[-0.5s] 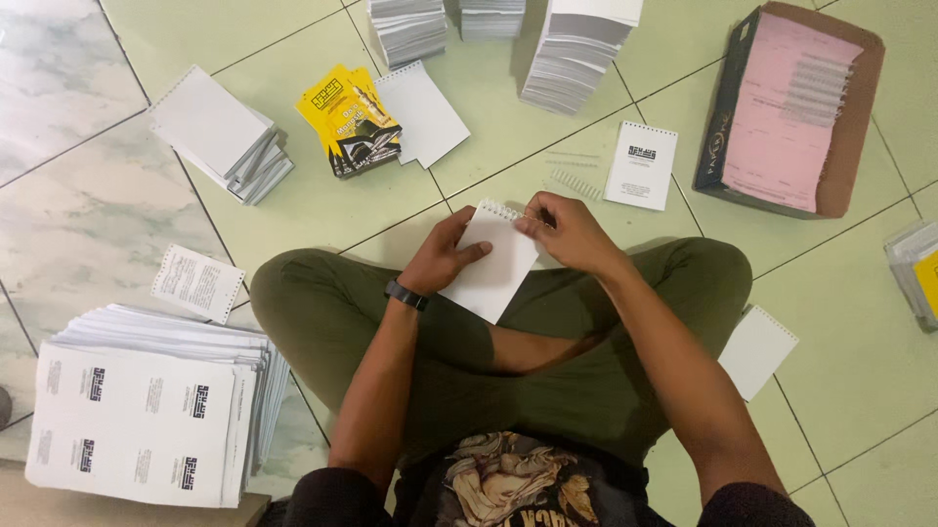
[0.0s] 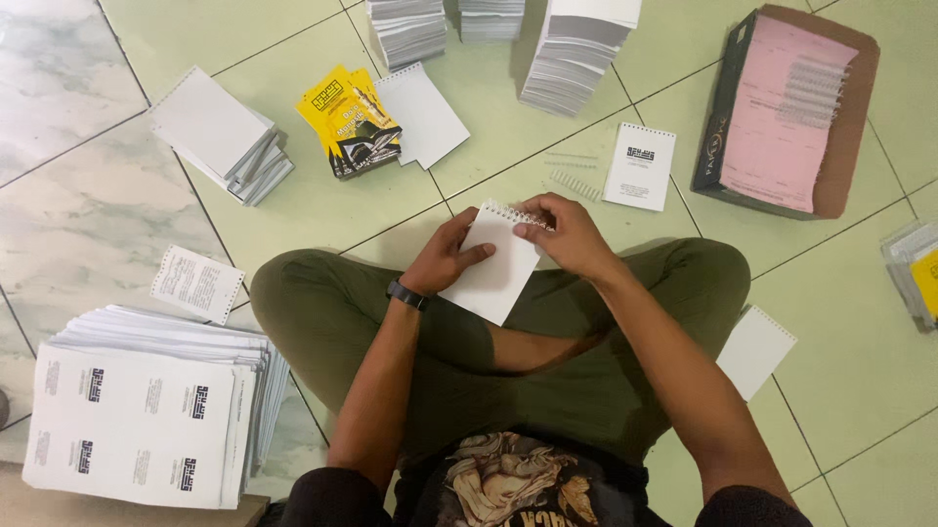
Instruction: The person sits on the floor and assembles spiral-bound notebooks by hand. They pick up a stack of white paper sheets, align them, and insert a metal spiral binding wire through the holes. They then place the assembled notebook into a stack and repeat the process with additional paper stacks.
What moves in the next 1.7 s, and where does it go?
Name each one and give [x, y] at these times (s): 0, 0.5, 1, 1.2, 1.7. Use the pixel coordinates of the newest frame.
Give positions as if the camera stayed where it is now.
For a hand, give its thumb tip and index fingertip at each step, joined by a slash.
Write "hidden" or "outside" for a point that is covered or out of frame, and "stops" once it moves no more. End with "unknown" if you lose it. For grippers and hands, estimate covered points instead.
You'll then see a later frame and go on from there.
right hand: [514, 229]/[517, 212] [514, 227]/[512, 222] [518, 224]/[517, 221] [511, 227]/[519, 218] [526, 238]/[529, 232]

